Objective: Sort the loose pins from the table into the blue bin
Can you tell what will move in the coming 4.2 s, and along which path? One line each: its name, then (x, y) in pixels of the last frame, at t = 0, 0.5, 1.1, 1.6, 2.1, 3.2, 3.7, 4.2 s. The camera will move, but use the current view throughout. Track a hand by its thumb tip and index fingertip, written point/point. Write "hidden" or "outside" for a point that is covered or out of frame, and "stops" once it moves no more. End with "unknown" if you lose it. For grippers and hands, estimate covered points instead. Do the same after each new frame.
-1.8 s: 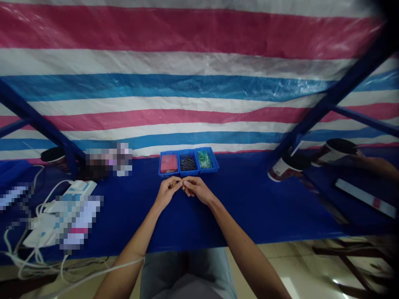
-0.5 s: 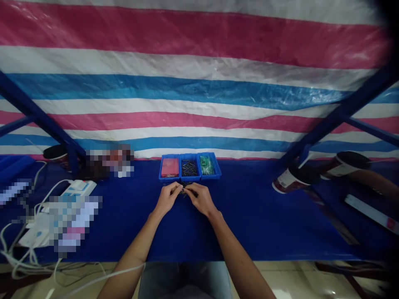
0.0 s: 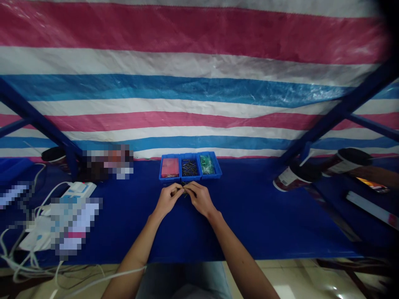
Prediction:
right hand: (187, 189)/(181, 188) (185, 190)/(182, 192) (185, 189)/(188, 198) (185, 190)/(182, 193) (186, 189)/(184, 194) (185, 189)/(183, 193) (186, 187)/(188, 196) (187, 186)/(189, 195)

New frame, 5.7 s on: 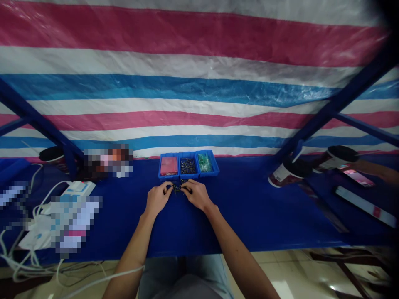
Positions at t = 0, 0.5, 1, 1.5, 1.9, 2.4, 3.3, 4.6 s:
left hand: (172, 188)/(173, 186) (173, 189)/(174, 187) (174, 188)/(174, 187) (178, 192)/(179, 190) (177, 191)/(178, 191) (175, 190)/(177, 189) (166, 219)/(168, 207) (176, 192)/(176, 190)

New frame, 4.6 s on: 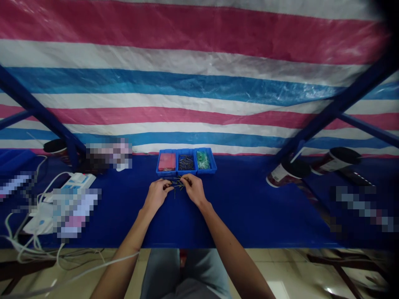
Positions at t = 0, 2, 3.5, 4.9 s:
right hand: (183, 179)/(180, 180) (185, 206)/(175, 207) (179, 181)/(176, 182) (180, 180)/(178, 185)

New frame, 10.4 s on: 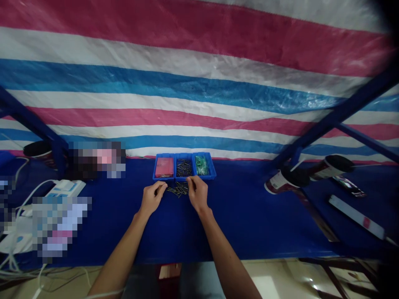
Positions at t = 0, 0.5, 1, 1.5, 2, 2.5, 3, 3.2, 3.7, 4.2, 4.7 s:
left hand: (166, 186)/(167, 188) (170, 189)/(171, 188) (173, 191)/(171, 194) (170, 189)/(170, 191) (170, 189)/(169, 191) (171, 188)/(170, 194) (172, 190)/(174, 185) (173, 191)/(174, 186) (172, 190)/(173, 193) stops
right hand: (189, 178)/(185, 181) (185, 192)/(182, 191) (182, 196)/(178, 196) (184, 196)/(178, 197) (182, 186)/(177, 186) (181, 184)/(174, 183) (175, 188)/(174, 188) (175, 190)/(176, 191) stops

